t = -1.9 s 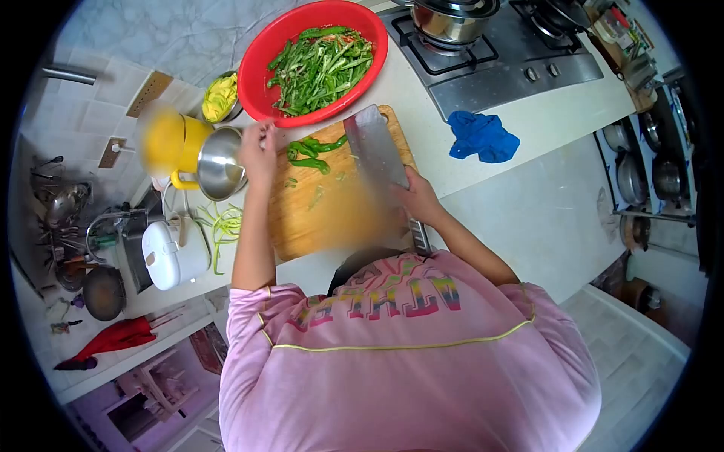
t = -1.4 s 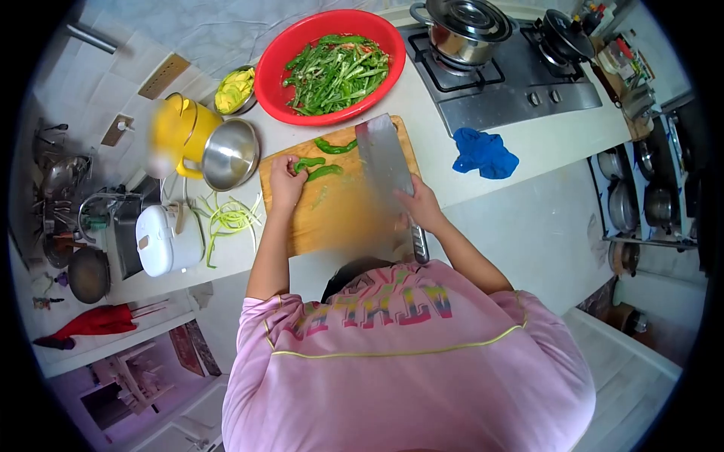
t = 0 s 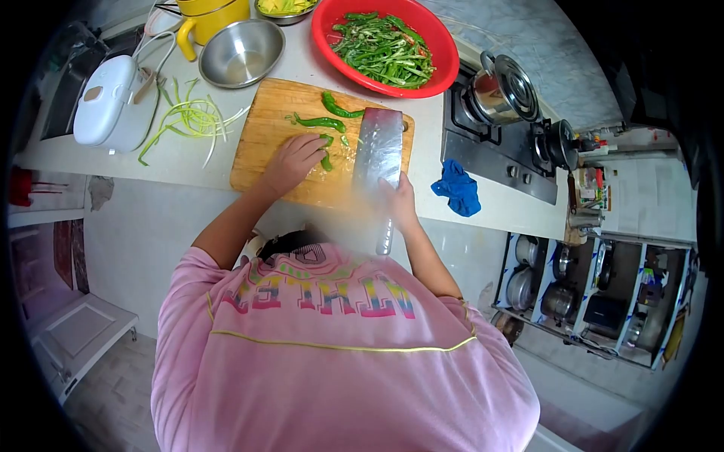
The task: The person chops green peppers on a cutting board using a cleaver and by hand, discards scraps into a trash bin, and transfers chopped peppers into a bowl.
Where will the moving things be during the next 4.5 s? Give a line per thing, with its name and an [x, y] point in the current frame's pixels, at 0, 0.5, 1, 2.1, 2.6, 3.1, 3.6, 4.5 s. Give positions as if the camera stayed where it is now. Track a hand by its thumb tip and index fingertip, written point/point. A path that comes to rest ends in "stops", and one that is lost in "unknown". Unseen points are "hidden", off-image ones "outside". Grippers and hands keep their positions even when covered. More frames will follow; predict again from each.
steel cleaver: [379, 162] [379, 162] [393, 169] [361, 197] [390, 179] [408, 167] [405, 160] [407, 160]
thick curved green pepper: [325, 150] [339, 160] stops
left hand: [314, 160]/[324, 149] [317, 147]/[317, 131] [327, 142]/[330, 129] [376, 160]/[394, 135] [310, 139]/[306, 128] [290, 121]/[285, 121] [294, 121]/[292, 116] [337, 126]/[340, 120]
right hand: [381, 179]/[386, 175] [384, 182]/[386, 173] [395, 214]/[396, 184] [356, 235]/[365, 197] [394, 232]/[393, 202] [408, 207]/[407, 199] [400, 197]/[400, 192] [399, 198]/[397, 192]

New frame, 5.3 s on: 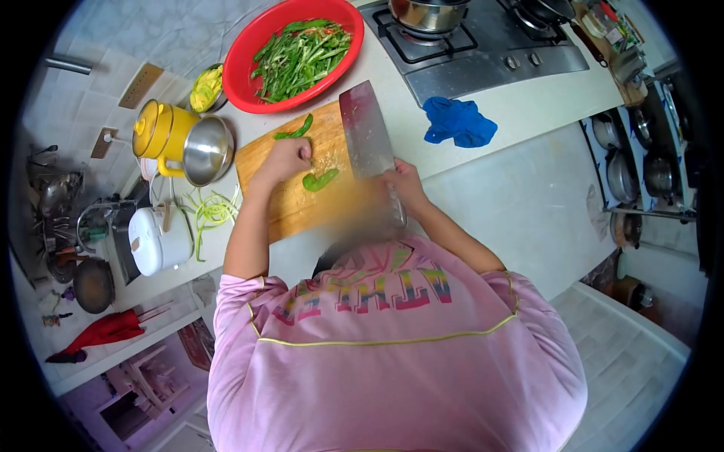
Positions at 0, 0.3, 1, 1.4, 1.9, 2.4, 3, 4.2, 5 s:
steel cleaver: [369, 138] [367, 136] [355, 153] [308, 183] [303, 186] [309, 180] [309, 182] [307, 160] [340, 150]
left hand: [305, 161]/[303, 157] [257, 57]/[249, 51] [313, 202]/[316, 192] [311, 200]/[313, 191] [309, 201]/[311, 190] [310, 204]/[312, 192] [309, 205]/[310, 199] [317, 204]/[313, 201] [300, 178]/[295, 176]
right hand: [384, 174]/[378, 170] [382, 174]/[376, 167] [379, 181]/[374, 181] [347, 180]/[345, 174] [335, 180]/[334, 173] [349, 178]/[357, 172] [349, 186]/[357, 181] [345, 184]/[353, 187] [339, 167]/[351, 161]

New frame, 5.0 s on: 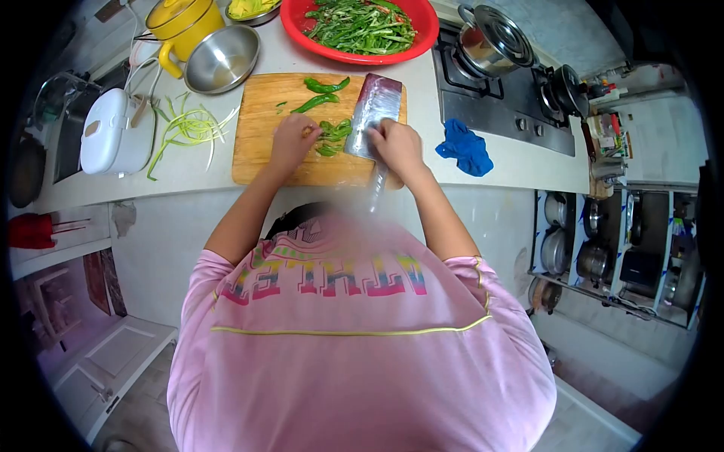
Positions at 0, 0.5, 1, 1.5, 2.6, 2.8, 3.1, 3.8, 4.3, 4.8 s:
steel cleaver: [373, 122] [345, 105] stops
left hand: [318, 129]/[313, 126] [310, 123]/[306, 120] [313, 125]/[311, 119] [324, 136]/[322, 133] [288, 118]/[290, 120] [292, 122]/[293, 124] [304, 121]/[306, 122] [321, 118]/[322, 122] stops
right hand: [367, 137]/[376, 137] [328, 136]/[329, 126] [333, 136]/[336, 129] [335, 137]/[333, 128] [337, 132]/[340, 123] [329, 130]/[335, 123] [329, 117]/[325, 120] [332, 119]/[330, 115] [332, 123]/[331, 115] [322, 133]/[325, 123]

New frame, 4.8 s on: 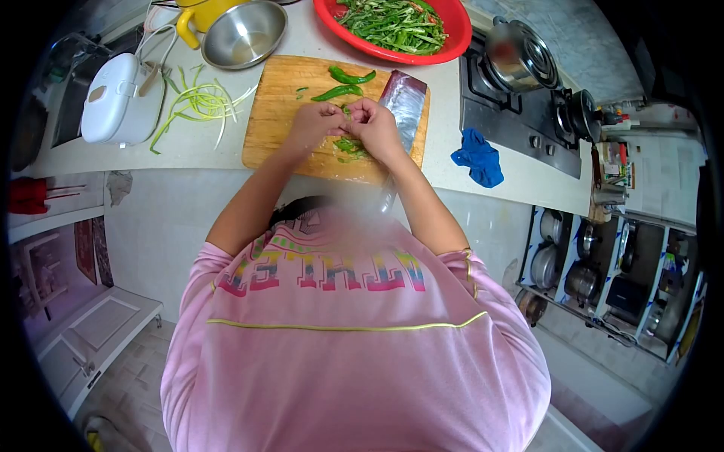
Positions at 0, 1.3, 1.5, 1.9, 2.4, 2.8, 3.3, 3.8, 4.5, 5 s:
steel cleaver: [403, 111] [403, 111] [403, 111] [403, 111] [403, 111] [403, 111] [403, 111] [403, 111] [420, 133] [420, 154]
thick curved green pepper: [348, 140] [354, 138] [354, 138] [344, 141] [361, 87] [404, 10] hidden hidden hidden hidden
left hand: [345, 116]/[344, 117] [303, 96]/[308, 97] [308, 98]/[314, 100] [313, 102]/[318, 106] [304, 104]/[310, 107] [301, 105]/[306, 109] [294, 107]/[300, 109] [286, 99]/[312, 104] [324, 113]/[325, 103] [368, 154]/[355, 106]
right hand: [343, 125]/[348, 116] [396, 128]/[397, 122] [381, 141]/[387, 124] [354, 156]/[336, 137] [362, 98]/[359, 85] [403, 16]/[410, 4] [323, 131]/[318, 125] [351, 65]/[353, 53] [409, 179]/[428, 153] [404, 201]/[429, 174]

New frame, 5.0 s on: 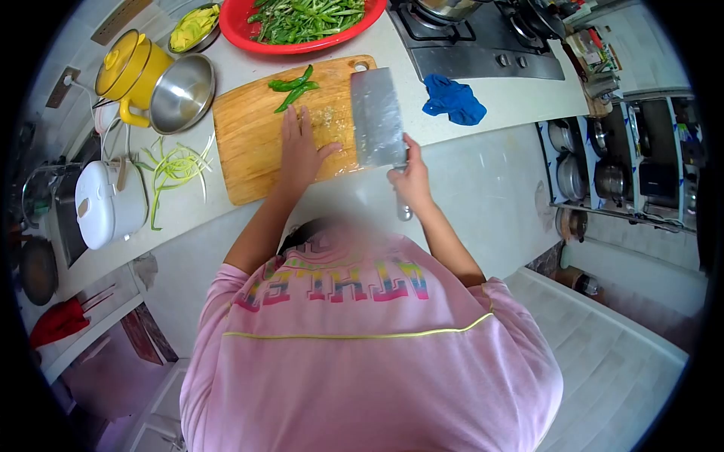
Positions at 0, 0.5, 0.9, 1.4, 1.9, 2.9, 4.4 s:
steel cleaver: [379, 124] [371, 101] [389, 130] [363, 134] [324, 140] [262, 393] [302, 395]
pepper seeds and scraps: [328, 119] [328, 119] [328, 119] [323, 119] hidden hidden [313, 368]
left hand: [338, 145]/[304, 108] [307, 95]/[306, 75] [283, 112]/[262, 91] [335, 126]/[298, 101] [334, 122]/[309, 100] [245, 334]/[231, 348] [319, 371]/[322, 371]
right hand: [392, 173]/[405, 138] [396, 142]/[402, 106] [400, 183]/[416, 148] [375, 188]/[393, 154] [343, 196]/[351, 163] [306, 328]/[275, 318] [312, 356]/[302, 358]

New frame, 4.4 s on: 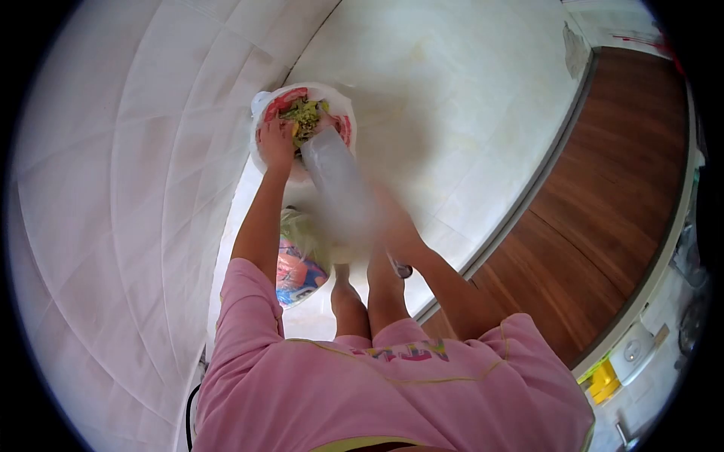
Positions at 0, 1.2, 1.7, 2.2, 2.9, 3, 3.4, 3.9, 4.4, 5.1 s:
steel cleaver: [339, 183] [406, 220] [494, 443] [475, 440] [479, 438] [484, 438] [499, 431] [515, 418] stops
left hand: [290, 123]/[282, 123] [313, 96]/[309, 83] [549, 367]/[560, 353] [520, 421]/[526, 419] [518, 420]/[518, 422] [515, 419]/[515, 420] [510, 418]/[508, 422] [509, 419]/[508, 422] [509, 418]/[509, 420] [513, 418]/[513, 420]
right hand: [370, 229]/[373, 187] [394, 281]/[414, 244] outside/[479, 446] [459, 446]/[462, 441] [463, 442]/[463, 442] [467, 444]/[466, 444] [478, 442]/[476, 441] [492, 433]/[491, 431] [491, 437]/[486, 438] [490, 438]/[485, 439]

